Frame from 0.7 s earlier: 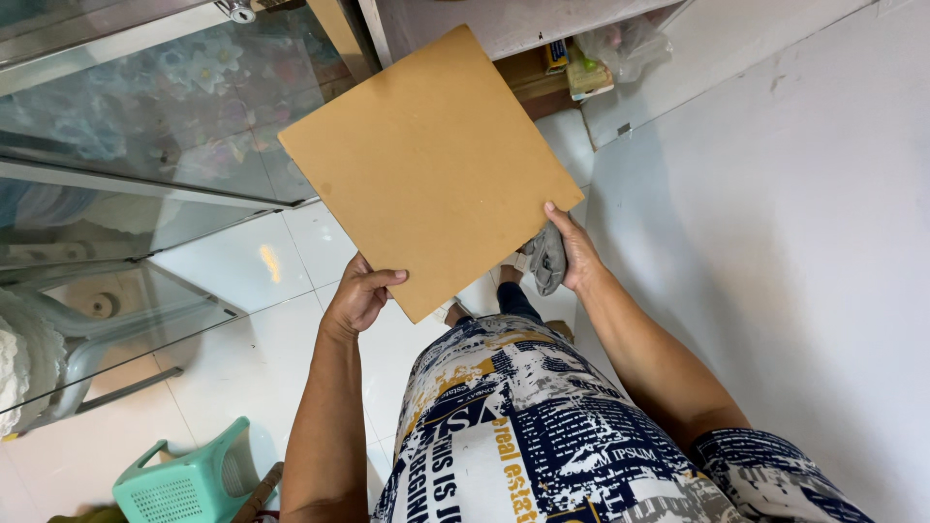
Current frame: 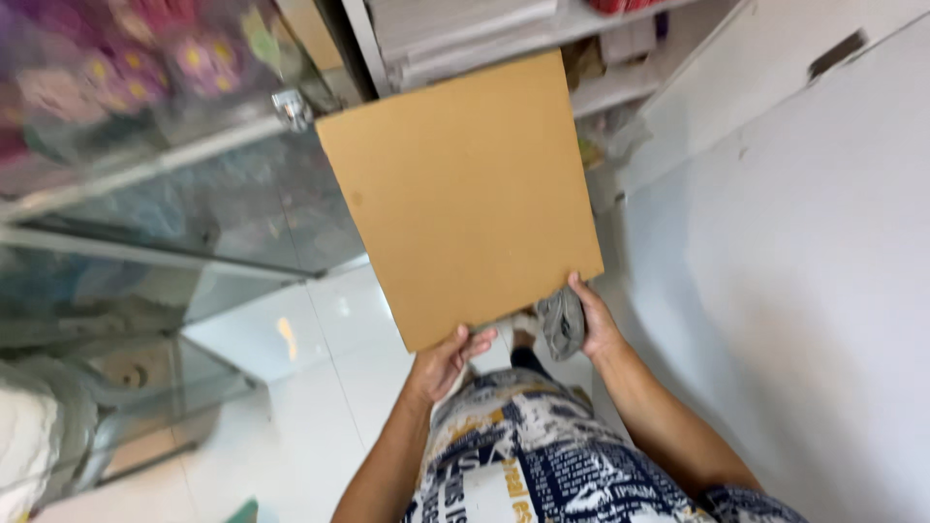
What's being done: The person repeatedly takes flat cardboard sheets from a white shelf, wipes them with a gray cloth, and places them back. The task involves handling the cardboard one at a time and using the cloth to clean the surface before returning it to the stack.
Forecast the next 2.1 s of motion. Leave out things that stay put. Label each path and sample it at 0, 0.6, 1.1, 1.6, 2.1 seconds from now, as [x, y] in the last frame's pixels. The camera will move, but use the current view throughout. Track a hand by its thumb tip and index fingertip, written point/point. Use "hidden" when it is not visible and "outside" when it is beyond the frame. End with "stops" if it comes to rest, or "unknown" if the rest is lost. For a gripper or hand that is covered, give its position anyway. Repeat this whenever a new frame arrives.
square tan cardboard sheet: [465, 199] [518, 17] outside outside hidden
gray cloth: [562, 323] [619, 229] [719, 106] [801, 67] outside
left hand: [462, 322]/[478, 323] [485, 229]/[500, 239] [534, 76]/[568, 89] [592, 19]/[614, 44] outside
right hand: [567, 269]/[558, 271] [652, 166]/[632, 136] outside outside outside

